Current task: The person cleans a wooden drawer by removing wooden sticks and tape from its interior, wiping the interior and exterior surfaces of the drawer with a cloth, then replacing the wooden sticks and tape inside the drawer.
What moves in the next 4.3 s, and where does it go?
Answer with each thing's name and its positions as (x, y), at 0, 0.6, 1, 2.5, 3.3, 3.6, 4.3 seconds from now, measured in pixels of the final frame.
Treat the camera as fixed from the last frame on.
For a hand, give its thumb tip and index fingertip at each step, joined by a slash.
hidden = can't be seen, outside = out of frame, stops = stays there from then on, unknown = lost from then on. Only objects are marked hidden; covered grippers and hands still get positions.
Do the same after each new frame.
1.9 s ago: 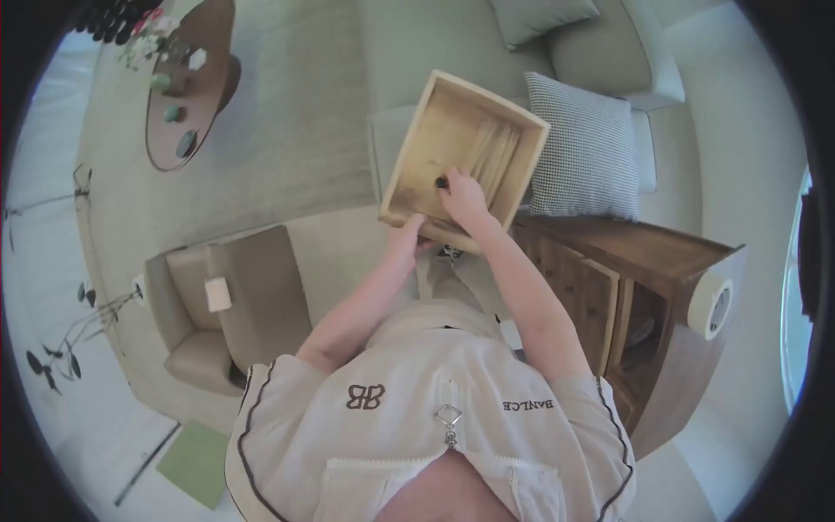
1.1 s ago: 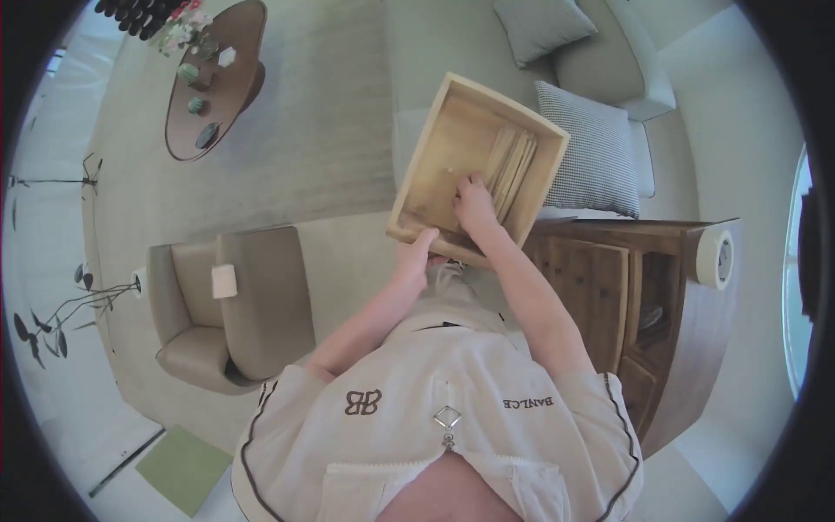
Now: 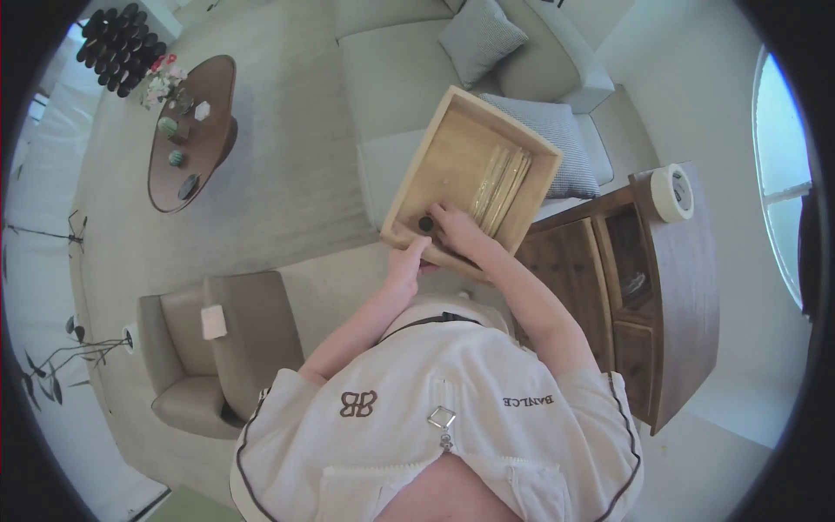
wooden drawer: (471, 180) (441, 173) (418, 163) (442, 168) (454, 176) (466, 180) (475, 184)
small black round object: (425, 224) (448, 205) (654, 223) (673, 234) stops
left hand: (430, 239)/(424, 231) (408, 238)/(402, 231) (386, 222)/(380, 220) (400, 222)/(393, 216) (413, 235)/(405, 229) (422, 238)/(413, 231) (429, 242)/(424, 237)
right hand: (443, 230)/(434, 215) (446, 209)/(444, 202) (658, 218)/(655, 218) (606, 188)/(607, 184) (685, 223)/(693, 219) (534, 189)/(529, 181) (504, 185)/(503, 183)

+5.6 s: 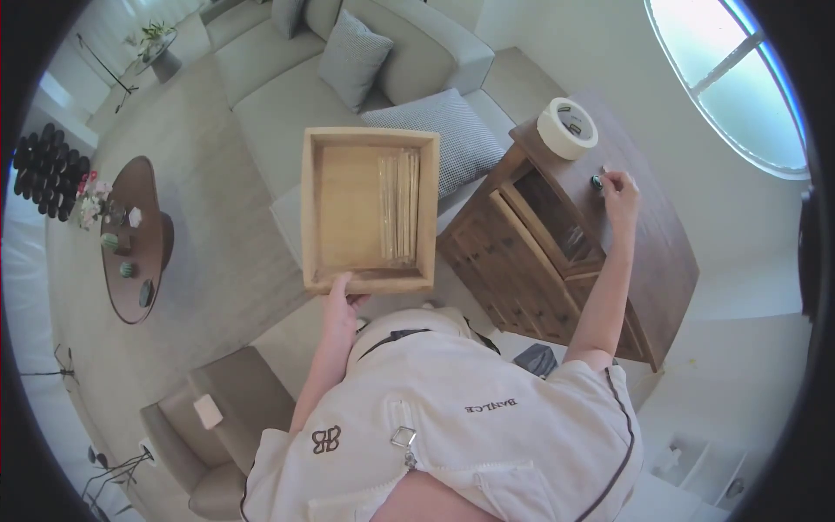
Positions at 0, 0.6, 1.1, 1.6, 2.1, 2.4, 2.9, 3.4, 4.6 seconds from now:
wooden drawer: (370, 209) (370, 209) (370, 210) (394, 202) (386, 202) (380, 205) (381, 205) (372, 202) (375, 209)
bundle of wooden sticks: (398, 206) (398, 206) (398, 206) (398, 206) (402, 204) (396, 200) (398, 200) (402, 202) (649, 233)
left hand: (350, 271)/(348, 268) (350, 272)/(348, 269) (350, 272)/(349, 271) (372, 274)/(361, 268) (380, 277)/(373, 270) (381, 276)/(374, 274) (376, 279)/(370, 271) (366, 275)/(361, 273) (366, 278)/(358, 273)
right hand: (606, 177)/(605, 180) (609, 182)/(603, 184) (627, 181)/(619, 176) (439, 191)/(438, 183) (391, 213)/(408, 179) (386, 219)/(408, 186) (393, 209)/(412, 201) (395, 206)/(395, 202) (587, 164)/(599, 150)

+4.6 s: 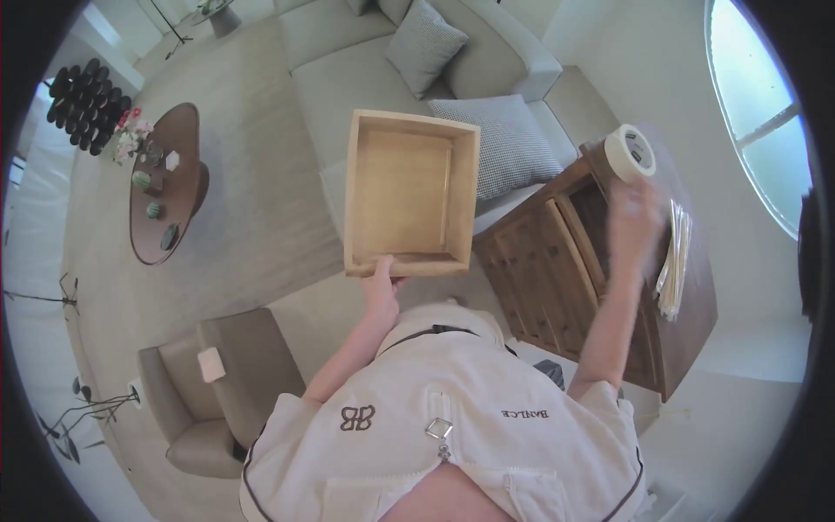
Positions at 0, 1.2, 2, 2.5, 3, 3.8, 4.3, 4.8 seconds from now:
wooden drawer: (411, 193) (444, 203) (369, 170) (384, 180) (361, 186) (428, 181) (405, 210) (393, 238)
single wooden stick: hidden (469, 238) (529, 125) (492, 87) (686, 207) hidden hidden hidden
left hand: (390, 258)/(383, 252) (402, 260)/(401, 256) (355, 244)/(354, 242) (374, 255)/(373, 254) (339, 252)/(337, 252) (396, 251)/(390, 241) (368, 260)/(348, 256) (348, 278)/(349, 270)
right hand: (624, 187)/(637, 175) (487, 208)/(482, 199) (522, 165)/(509, 179) (500, 141)/(486, 165) (681, 253)/(674, 247) (470, 227)/(480, 220) (456, 245)/(460, 248) (442, 274)/(440, 275)

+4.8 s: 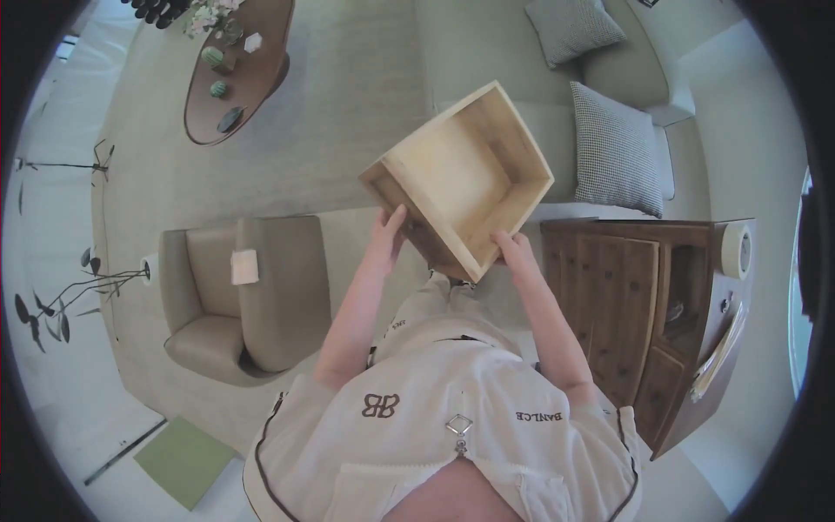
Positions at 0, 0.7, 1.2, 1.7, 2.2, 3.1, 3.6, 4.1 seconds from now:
wooden drawer: (459, 180) (402, 212) (401, 419) (380, 496) (376, 497) (534, 475) (572, 472) (595, 486)
pale pink cleaning cloth: (245, 266) (245, 266) (245, 266) (245, 266) (412, 419) (534, 419) (546, 481) (678, 401)
left hand: (402, 203)/(404, 195) (342, 251)/(347, 242) (359, 469)/(362, 454) outside outside (483, 507)/(481, 493) (530, 505)/(529, 486) (573, 513)/(567, 500)
right hand: (494, 233)/(489, 233) (455, 238)/(454, 247) (469, 441)/(469, 450) (431, 400)/(438, 394) (426, 393)/(426, 382) (535, 442)/(530, 424) (567, 487)/(561, 494) (672, 436)/(673, 425)

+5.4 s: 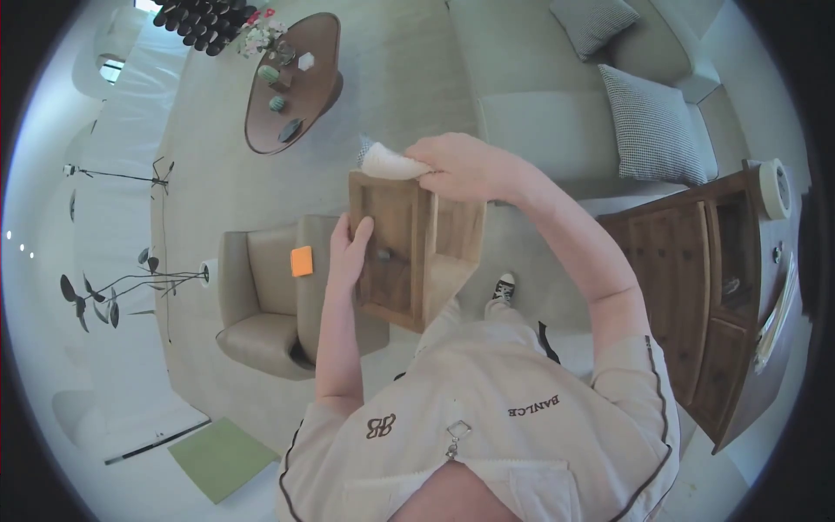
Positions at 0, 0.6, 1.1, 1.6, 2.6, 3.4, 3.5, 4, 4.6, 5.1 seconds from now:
wooden drawer: (415, 245) (378, 190) (357, 163) (347, 186) (362, 186) (512, 267) (517, 287) (520, 327) (511, 351) (493, 309)
pale pink cleaning cloth: (393, 162) (372, 268) (448, 214) (468, 195) (386, 208) hidden hidden hidden (528, 376) (505, 316)
left hand: (369, 216)/(365, 228) (321, 179)/(330, 185) (286, 176)/(310, 168) (250, 186)/(265, 175) (332, 153)/(337, 156) (522, 247)/(547, 204) (525, 283)/(555, 249) (540, 320)/(563, 284) (482, 348)/(494, 336) (475, 253)/(464, 246)
right hand: (433, 175)/(438, 180) (395, 281)/(380, 281) (454, 233)/(449, 217) (486, 181)/(471, 182) (371, 202)/(367, 202) (532, 340)/(540, 319) (532, 351)/(540, 328) (530, 381)/(536, 359) (496, 356)/(506, 343) (487, 308)/(480, 278)

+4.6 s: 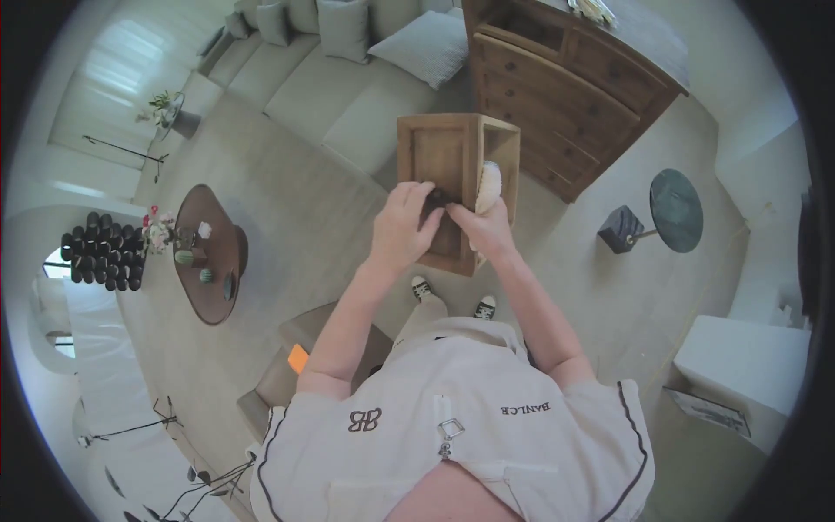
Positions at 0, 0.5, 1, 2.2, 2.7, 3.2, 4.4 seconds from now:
wooden drawer: (457, 189) (407, 174) (319, 152) (272, 101) (292, 68) (298, 58) (351, 35)
pale pink cleaning cloth: (488, 188) (408, 158) (395, 183) (283, 81) (271, 122) (328, 43) (448, 82)
left hand: (432, 207)/(427, 186) (357, 154)/(350, 161) (261, 140)/(257, 146) (218, 105)/(218, 109) (223, 75)/(222, 81) (228, 62)/(225, 71) (334, 34)/(335, 29)
right hand: (453, 206)/(454, 195) (391, 167)/(378, 167) (417, 189)/(413, 167) (287, 77)/(287, 77) (282, 118)/(257, 129) (345, 50)/(327, 52) (449, 81)/(451, 81)

